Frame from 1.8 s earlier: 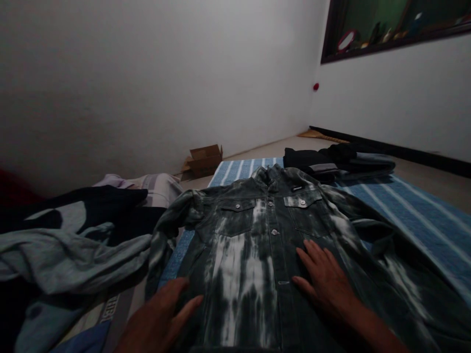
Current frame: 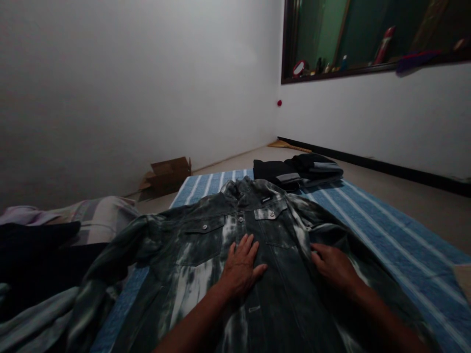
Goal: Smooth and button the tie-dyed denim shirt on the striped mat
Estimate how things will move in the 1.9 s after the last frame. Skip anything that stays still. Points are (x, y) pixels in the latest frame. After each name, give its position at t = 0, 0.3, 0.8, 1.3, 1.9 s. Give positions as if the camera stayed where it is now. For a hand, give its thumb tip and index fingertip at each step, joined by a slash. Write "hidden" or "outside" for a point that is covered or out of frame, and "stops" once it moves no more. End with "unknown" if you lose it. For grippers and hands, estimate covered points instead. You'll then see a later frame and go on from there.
left hand: (264, 267)/(258, 244) (263, 266)/(259, 244) (291, 237)/(286, 224) (293, 236)/(287, 222) (298, 239)/(288, 224)
right hand: (312, 251)/(307, 257) (314, 256)/(308, 259) (320, 225)/(312, 239) (329, 195)/(326, 199) (314, 227)/(323, 236)

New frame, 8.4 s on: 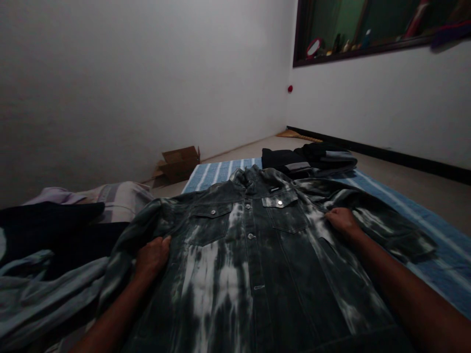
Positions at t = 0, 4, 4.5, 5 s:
right hand: (327, 216)/(327, 222) (368, 313)/(377, 336) unknown

